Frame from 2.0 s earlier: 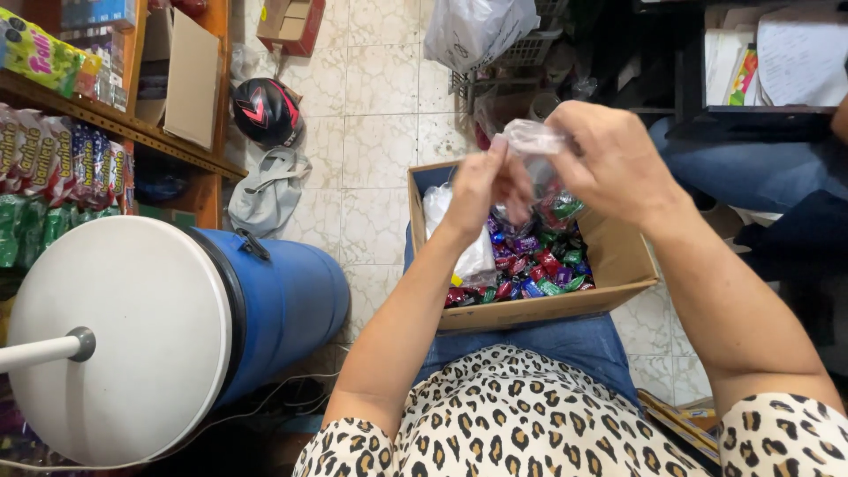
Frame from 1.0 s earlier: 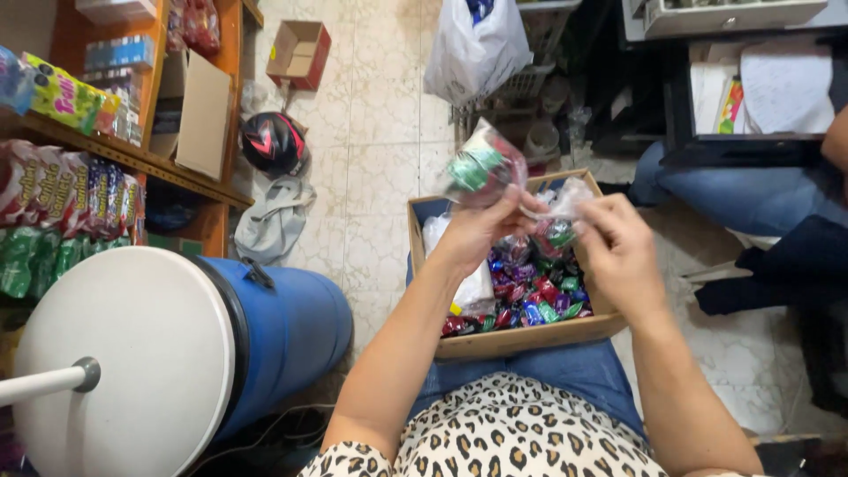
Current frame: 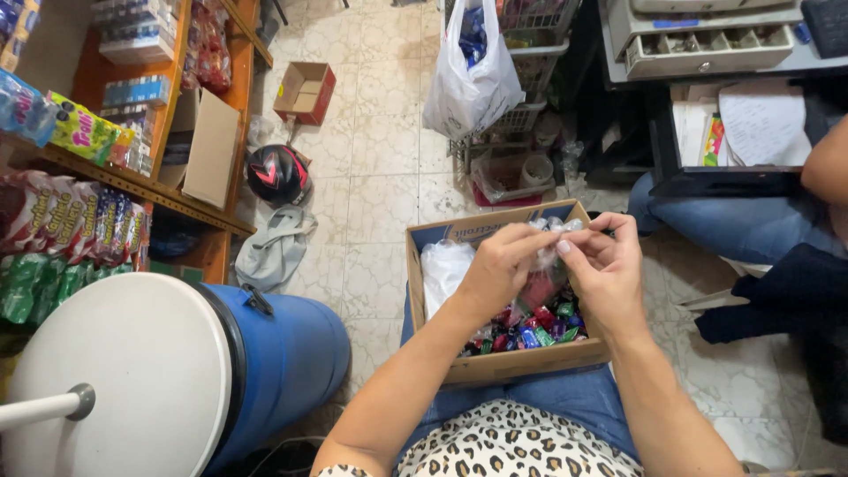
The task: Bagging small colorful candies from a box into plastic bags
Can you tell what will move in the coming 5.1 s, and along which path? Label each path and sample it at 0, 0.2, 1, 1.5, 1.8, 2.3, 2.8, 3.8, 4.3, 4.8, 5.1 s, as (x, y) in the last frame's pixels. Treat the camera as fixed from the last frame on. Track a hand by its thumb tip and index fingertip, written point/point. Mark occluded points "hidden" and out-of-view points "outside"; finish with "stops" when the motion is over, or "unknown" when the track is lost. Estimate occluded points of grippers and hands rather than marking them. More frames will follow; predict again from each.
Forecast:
small clear bag filled with candies: (541, 276) (535, 273) (509, 249) (503, 251) (504, 250) (518, 261) (532, 244) (485, 261) (502, 272) stops
white stack of plastic bags: (445, 276) (445, 276) (445, 276) (445, 276) (445, 276) (445, 276) (445, 276) (459, 296) (471, 295) stops
left hand: (536, 244)/(560, 236) (534, 242)/(548, 237) (521, 229)/(528, 221) (516, 223)/(514, 216) (515, 219)/(512, 210) (531, 231)/(516, 213) (526, 226)/(514, 210) (460, 298)/(453, 268) (470, 289)/(475, 293) stops
right hand: (560, 247)/(590, 224) (543, 255)/(577, 230) (528, 221)/(527, 215) (517, 220)/(518, 213) (520, 209)/(518, 211) (551, 194)/(544, 193) (565, 225)/(549, 225) (487, 253)/(485, 241) (490, 248)/(479, 240) (485, 263)/(487, 261) (485, 256)/(488, 257)

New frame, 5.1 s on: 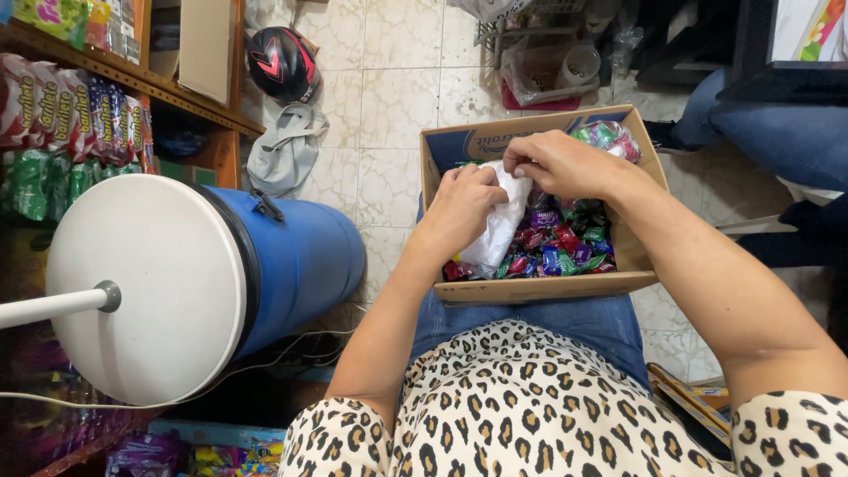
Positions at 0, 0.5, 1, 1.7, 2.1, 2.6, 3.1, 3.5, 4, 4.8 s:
clear plastic bag: hidden hidden (510, 185) (522, 174) (538, 145) (533, 147) (607, 65) (564, 107) (550, 117) (553, 118)
white stack of plastic bags: (496, 223) (497, 223) (499, 224) (501, 219) (499, 221) (500, 220) (492, 202) (479, 229) stops
left hand: (493, 208)/(500, 209) (495, 209)/(500, 200) (515, 194)/(501, 181) (514, 216)/(516, 185) (505, 210)/(494, 197) (504, 211)/(495, 197) (466, 184)/(477, 185) (587, 82)/(582, 13) (558, 90)/(550, 69) (561, 93)/(533, 119)
right hand: (514, 172)/(517, 173) (521, 181)/(515, 172) (504, 180)/(510, 166) (527, 165)/(527, 145) (575, 90)/(586, 94) (543, 118)/(544, 133) (730, 3)/(736, 22) (579, 79)/(618, 44) (574, 100)/(605, 47) (561, 107)/(603, 65)

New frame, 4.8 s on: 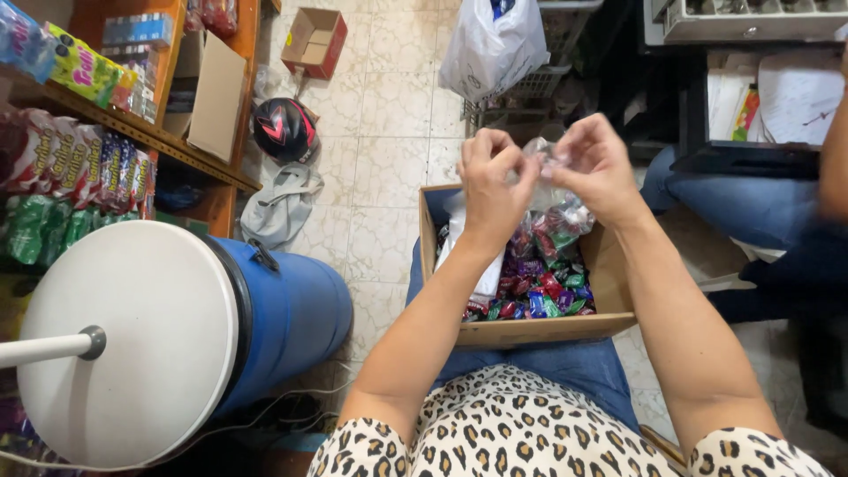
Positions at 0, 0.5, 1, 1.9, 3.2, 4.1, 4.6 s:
clear plastic bag: (533, 179) (539, 180) (546, 203) (555, 202) (562, 205) (563, 209) (554, 205)
left hand: (538, 159)/(516, 179) (522, 181)/(543, 153) (535, 203)/(554, 209) (545, 210)/(575, 174) (566, 223)/(585, 176) (565, 220)/(578, 175) (531, 204)/(566, 174)
right hand: (539, 171)/(571, 140) (551, 245)/(544, 238) (551, 327)/(523, 302) (581, 217)/(566, 183) (586, 214)/(594, 198) (574, 232)/(568, 194) (591, 221)/(580, 220)

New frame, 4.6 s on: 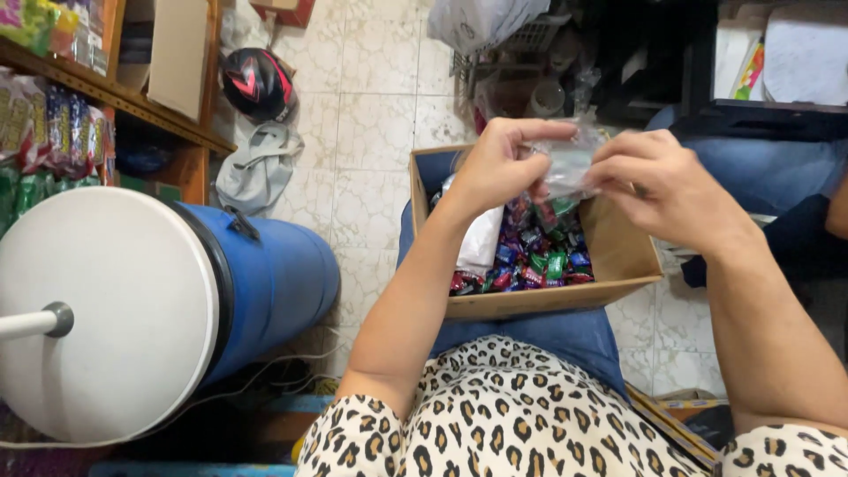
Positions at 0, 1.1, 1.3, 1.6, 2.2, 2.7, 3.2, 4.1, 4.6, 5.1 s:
clear plastic bag: (562, 170) (545, 140) (517, 132) (485, 136) (537, 172) (553, 189) (546, 208) (585, 187) (578, 175) (575, 170)
handful of purple, red and green candies: hidden hidden (509, 244) (479, 225) (585, 140) (604, 171) (585, 192) (627, 147) (608, 149) (628, 132)
left hand: (538, 168)/(577, 135) (509, 140)/(536, 101) (481, 135)/(506, 96) (455, 133)/(474, 96) (520, 171)/(550, 117) (534, 181)/(562, 136) (542, 200)/(566, 150) (570, 177)/(593, 134) (566, 168)/(581, 114) (559, 167)/(579, 115)
right hand: (601, 187)/(590, 187) (535, 280)/(525, 264) (504, 256)/(500, 245) (472, 230)/(465, 228) (565, 140)/(561, 135) (577, 175)/(570, 172) (565, 211)/(557, 147) (613, 170)/(608, 117) (614, 156)/(590, 111) (596, 119)/(573, 83)

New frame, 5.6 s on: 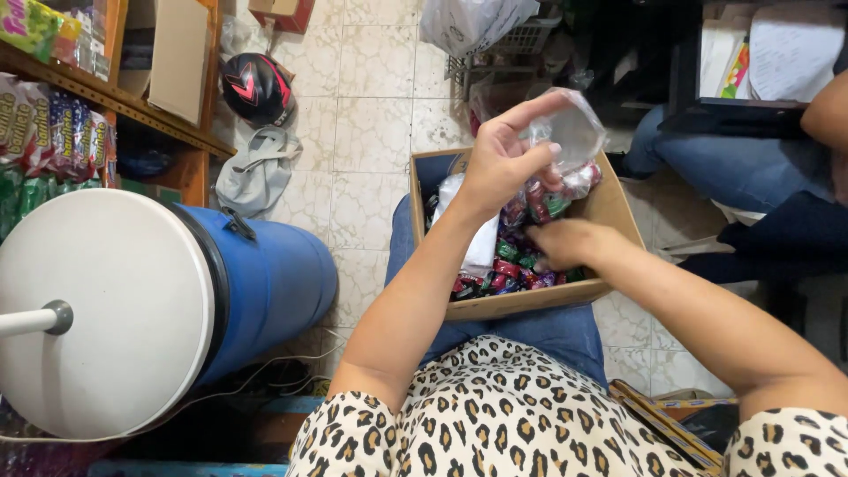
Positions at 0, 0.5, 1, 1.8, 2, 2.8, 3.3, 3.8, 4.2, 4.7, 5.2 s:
clear plastic bag: (562, 148) (554, 141) (545, 135) (559, 158) (550, 154) (538, 151) (544, 142) (540, 134) (534, 129) (536, 133) (543, 137)
handful of purple candies: hidden hidden (549, 235) (583, 109) (592, 93) (576, 115) hidden hidden hidden hidden hidden
handful of green candies: hidden hidden hidden hidden hidden hidden hidden hidden (536, 223) (553, 207) (608, 155)
left hand: (557, 148)/(567, 97) (544, 138)/(549, 89) (528, 132)/(536, 86) (545, 154)/(570, 102) (537, 151)/(557, 98) (539, 146)/(552, 87) (533, 142)/(543, 88) (524, 138)/(535, 88) (517, 131)/(530, 84) (520, 131)/(532, 85) (527, 141)/(541, 90)
right hand: (538, 271)/(529, 232) (545, 285)/(537, 281) (545, 238)/(534, 227) (584, 91)/(573, 81) (576, 109)/(567, 82) (567, 141)/(535, 82) (565, 206)/(555, 209) (531, 292)/(531, 262) (534, 231)/(515, 224) (546, 217)/(531, 190) (598, 160)/(582, 155)

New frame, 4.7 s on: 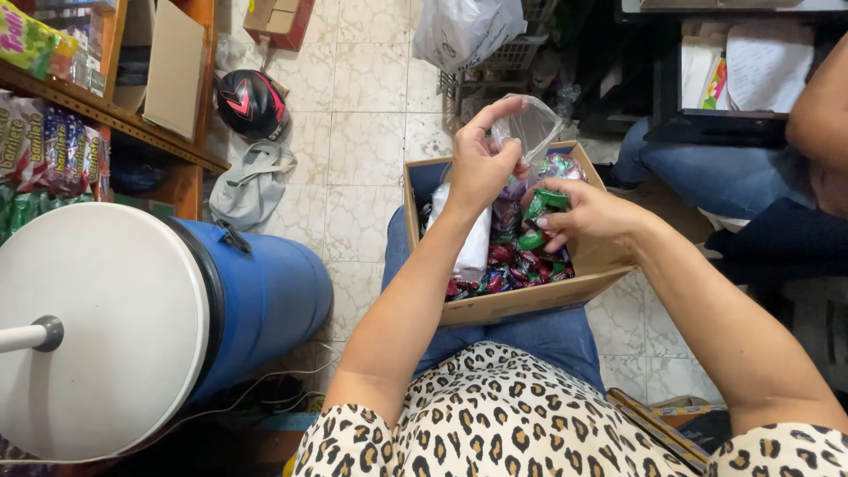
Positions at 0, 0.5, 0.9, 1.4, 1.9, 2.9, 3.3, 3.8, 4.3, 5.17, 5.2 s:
handful of green candies: (543, 215) (594, 162) (548, 111) (528, 129) hidden hidden hidden hidden hidden hidden hidden
handful of green and purple candies: hidden hidden hidden hidden hidden (587, 132) (569, 113) (568, 235) hidden hidden hidden
left hand: (510, 142)/(519, 98) (516, 150)/(528, 102) (521, 151)/(533, 99) (517, 152)/(532, 102) (514, 150)/(526, 98) (520, 151)/(538, 103) (518, 152)/(537, 102) (518, 147)/(532, 96) (513, 149)/(529, 99) stops
right hand: (536, 224)/(522, 198) (585, 168)/(569, 163) (543, 101)/(518, 86) (537, 111)/(515, 72) (539, 289)/(523, 266) (574, 120)/(584, 108) (553, 117)/(551, 99) (572, 255)/(552, 246) (511, 244)/(516, 244) (537, 123)/(530, 95) (533, 122)/(524, 92)

